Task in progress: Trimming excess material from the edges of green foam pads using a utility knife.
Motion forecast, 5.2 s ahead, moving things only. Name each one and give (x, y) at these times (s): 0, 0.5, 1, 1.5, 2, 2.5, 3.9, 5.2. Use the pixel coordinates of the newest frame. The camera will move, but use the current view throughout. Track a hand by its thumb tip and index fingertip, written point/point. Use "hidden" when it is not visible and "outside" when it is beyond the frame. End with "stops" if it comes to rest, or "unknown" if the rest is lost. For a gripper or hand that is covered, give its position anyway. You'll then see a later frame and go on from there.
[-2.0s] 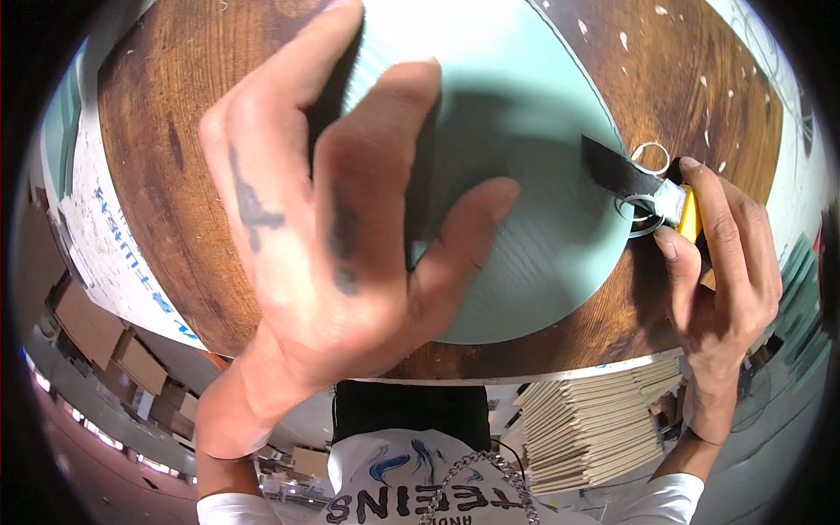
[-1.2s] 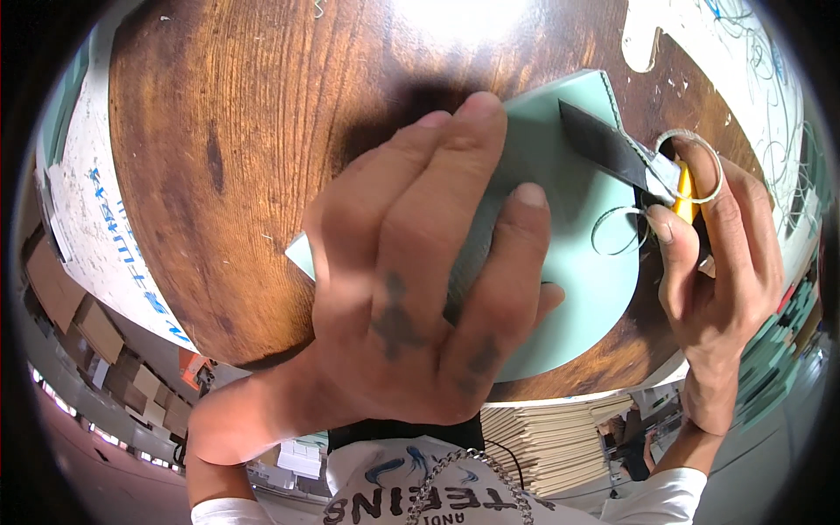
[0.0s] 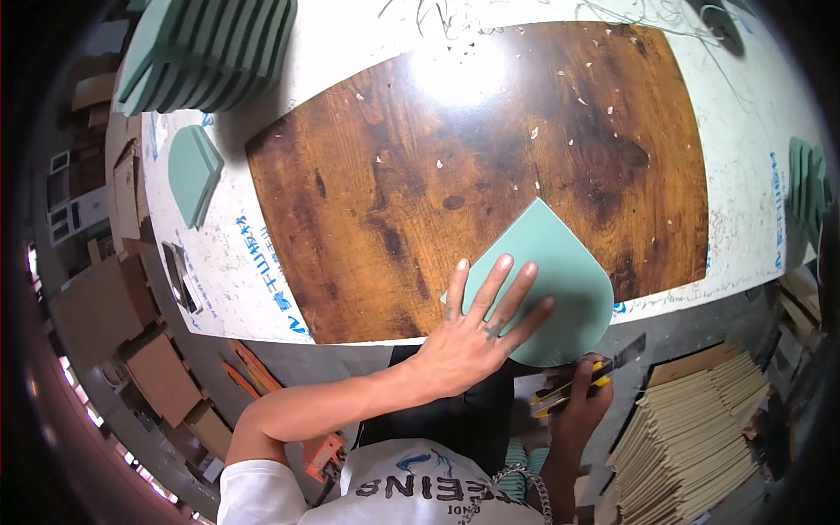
yellow and black utility knife: (593, 375) (611, 354) (596, 273) (607, 273) (612, 250) (616, 213) (616, 204) (634, 125)
green arch-shaped foam pad: (538, 286) (510, 152) (521, 159) (519, 173) (512, 176) (521, 171) (496, 152) (500, 139)
left hand: (497, 338)/(544, 299) (445, 117)/(403, 67) (519, 110)/(487, 65) (521, 114)/(486, 66) (505, 110)/(468, 68) (507, 122)/(484, 77) (487, 119)/(500, 74) (481, 134)/(463, 83)
right hand: (586, 360)/(580, 361) (625, 361)/(621, 318) (583, 290)/(610, 258) (606, 295)/(618, 255) (609, 272)/(617, 230) (619, 233)/(617, 188) (606, 224)/(616, 172) (641, 143)/(623, 105)

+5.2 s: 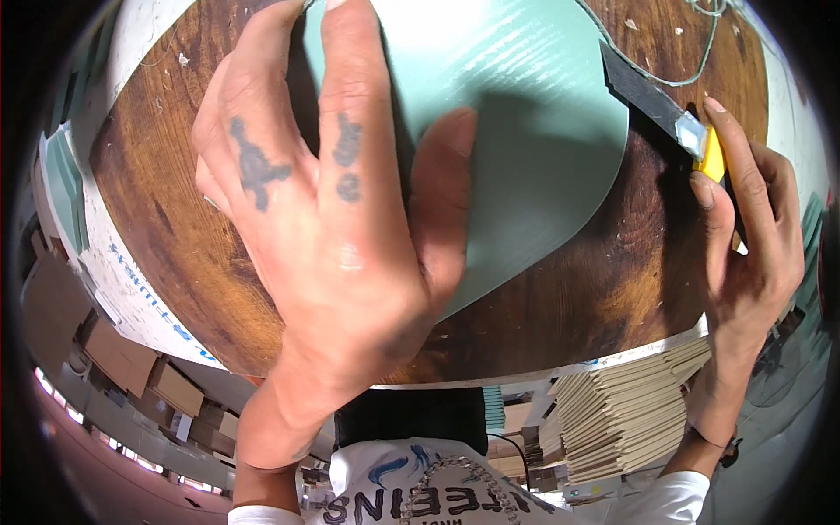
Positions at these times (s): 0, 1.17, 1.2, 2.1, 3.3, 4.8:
yellow and black utility knife: (707, 151) (667, 267) (667, 267) (708, 178) (661, 272) (576, 343)
green arch-shaped foam pad: (479, 138) (502, 231) (501, 226) (451, 215) (540, 196) (600, 422)
left hand: (432, 112)/outside (445, 171)/(332, 66) (438, 169)/(335, 64) (430, 193)/(366, 95) (472, 107)/(460, 11) (528, 204)/(506, 116)
right hand: (704, 178)/(705, 115) (644, 285)/(682, 236) (646, 285)/(684, 237) (693, 199)/(704, 130) (640, 288)/(678, 240) (564, 332)/(547, 333)

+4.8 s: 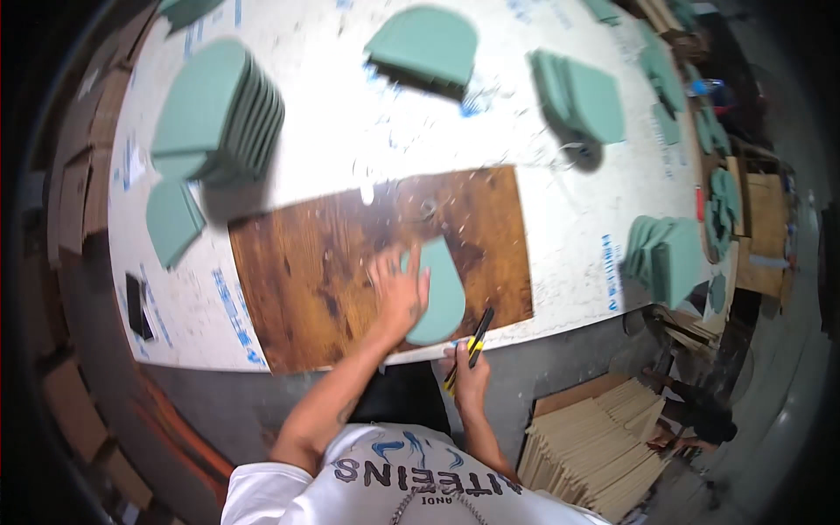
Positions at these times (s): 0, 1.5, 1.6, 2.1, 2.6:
yellow and black utility knife: (471, 350) (628, 154) (619, 153) (590, 204) (527, 293)
green arch-shaped foam pad: (432, 289) (617, 105) (605, 100) (613, 91) (613, 91)
green arch-shaped foam pad: (424, 43) (421, 51) (409, 48) (421, 40) (464, 243)
left hand: (425, 273)/(415, 244) (400, 78)/(399, 87) (392, 78)/(390, 86) (391, 60)/(392, 62) (413, 254)/(417, 223)
right hand: (461, 343)/(454, 350) (616, 142)/(612, 145) (608, 139)/(604, 142) (577, 193)/(576, 192) (524, 288)/(513, 271)

